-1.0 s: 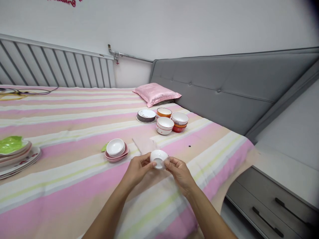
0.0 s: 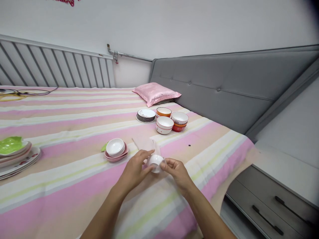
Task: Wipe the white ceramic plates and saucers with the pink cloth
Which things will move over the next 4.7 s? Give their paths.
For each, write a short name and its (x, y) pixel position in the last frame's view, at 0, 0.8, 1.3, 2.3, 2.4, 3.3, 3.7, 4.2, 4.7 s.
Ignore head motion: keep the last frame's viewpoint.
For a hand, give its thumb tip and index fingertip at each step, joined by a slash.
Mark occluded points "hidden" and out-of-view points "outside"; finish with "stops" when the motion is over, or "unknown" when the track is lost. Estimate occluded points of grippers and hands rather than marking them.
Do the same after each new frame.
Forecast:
left hand: (154, 165)/(156, 152) (153, 164)/(156, 161) (150, 168)/(159, 164) (154, 163)/(157, 160) (153, 163)/(157, 160) (155, 164)/(160, 151) (157, 155)/(160, 155) (153, 153)/(156, 151) (150, 152)/(157, 151)
right hand: (162, 163)/(160, 165) (163, 163)/(160, 162) (159, 167)/(156, 168) (165, 161)/(163, 163) (164, 162)/(161, 163) (162, 163)/(159, 163) (162, 161)/(159, 158) (158, 167)/(152, 159) (157, 169)/(152, 156)

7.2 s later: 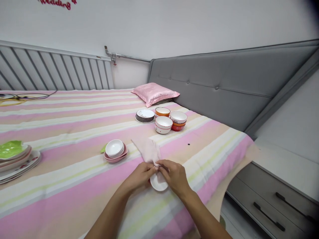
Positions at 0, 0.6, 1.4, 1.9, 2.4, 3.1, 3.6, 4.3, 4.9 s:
small white ceramic saucer: (159, 181) (158, 163) (158, 168) (159, 169) (161, 167) (159, 169) (160, 170) (159, 169) (152, 166)
pale pink cloth: (149, 150) (147, 146) (148, 147) (148, 149) (148, 148) (147, 148) (148, 149) (148, 149) (158, 153)
left hand: (160, 168)/(158, 179) (155, 163)/(157, 157) (157, 165)/(160, 157) (155, 166)/(161, 158) (157, 165)/(161, 158) (156, 165)/(160, 156) (158, 165)/(164, 158) (156, 166)/(163, 160) (147, 164)/(153, 161)
right hand: (162, 166)/(156, 163) (164, 162)/(165, 170) (166, 161)/(164, 166) (167, 162)/(165, 166) (168, 161)/(165, 166) (166, 162)/(165, 167) (166, 162)/(165, 167) (167, 162)/(165, 167) (174, 157)/(173, 162)

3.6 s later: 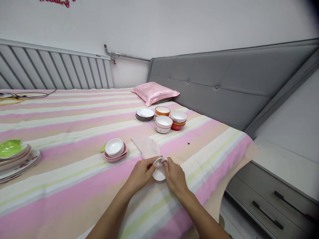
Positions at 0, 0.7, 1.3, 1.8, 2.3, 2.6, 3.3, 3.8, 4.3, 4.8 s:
small white ceramic saucer: (159, 169) (159, 168) (152, 165) (143, 156) stops
small white ceramic saucer: (114, 146) (114, 146) (114, 146) (114, 146) (114, 146) (116, 146) (116, 146) (152, 154) (166, 163) (172, 163)
pale pink cloth: (148, 148) (148, 148) (157, 152) (188, 152) (182, 152) (181, 152) (180, 152) (178, 152) (178, 154) (175, 153)
left hand: (158, 164)/(163, 158) (156, 165)/(163, 159) (147, 164)/(153, 160) (142, 155)/(141, 154) (133, 151)/(131, 148) (120, 150)/(117, 146) (119, 149)/(119, 147) (150, 152)/(150, 154) (168, 165)/(166, 160) (175, 173)/(172, 170)
right hand: (166, 162)/(165, 166) (167, 161)/(165, 166) (174, 156)/(173, 161) (205, 151)/(202, 150) (193, 152)/(189, 152) (189, 151)/(185, 153) (189, 152)/(183, 153) (187, 150)/(182, 156) (167, 162)/(163, 158) (178, 152)/(175, 150)

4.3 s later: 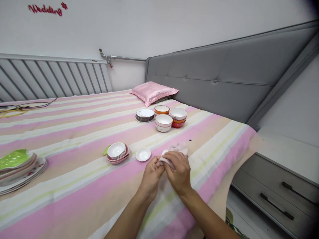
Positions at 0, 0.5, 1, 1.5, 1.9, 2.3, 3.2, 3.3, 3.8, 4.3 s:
small white ceramic saucer: (166, 161) (173, 162) (155, 151) (159, 158) (160, 153) (153, 149) (156, 148) (157, 147) (160, 155) (155, 149)
left hand: (169, 163)/(167, 159) (176, 171)/(173, 168) (161, 159)/(157, 157) (165, 164)/(163, 158) (160, 160)/(159, 151) (150, 153)/(148, 146) (151, 153)/(151, 150) (154, 154)/(155, 151) (157, 156)/(160, 151) (148, 154)/(147, 152)
right hand: (168, 160)/(163, 157) (178, 149)/(175, 148) (158, 168)/(151, 155) (162, 164)/(156, 151) (168, 158)/(167, 143) (157, 167)/(161, 147) (153, 171)/(153, 152) (155, 170)/(154, 152) (161, 163)/(158, 149) (158, 167)/(149, 163)

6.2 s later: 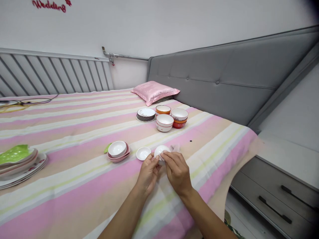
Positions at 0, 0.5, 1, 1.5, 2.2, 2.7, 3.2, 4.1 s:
small white ceramic saucer: (161, 153) (155, 152) (167, 164) (155, 152) (166, 161) (162, 157) (159, 153) (164, 160)
pale pink cloth: (175, 150) (171, 165) (174, 154) (172, 156) (193, 158) (194, 160) (196, 156) (190, 160)
left hand: (160, 155)/(160, 152) (152, 151)/(151, 149) (162, 158)/(164, 157) (147, 149)/(148, 143) (158, 156)/(159, 154) (156, 154)/(155, 151) (159, 155)/(160, 151) (167, 167)/(172, 161)
right hand: (168, 160)/(161, 154) (177, 150)/(173, 148) (175, 150)/(174, 150) (173, 165)/(169, 156) (194, 144)/(196, 132) (171, 178)/(173, 172) (180, 147)/(177, 152) (166, 160)/(166, 147)

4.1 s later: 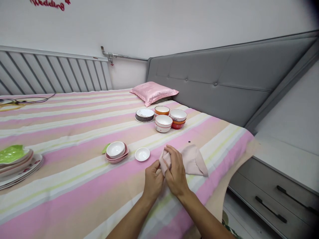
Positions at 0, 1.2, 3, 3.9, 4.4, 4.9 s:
small white ceramic saucer: (162, 161) (168, 159) (162, 158) (166, 162) (166, 167) (165, 158)
left hand: (166, 168)/(170, 162) (167, 170)/(163, 149) (160, 160)/(159, 154) (163, 164)/(164, 153) (161, 165)/(167, 155) (164, 162)/(160, 153)

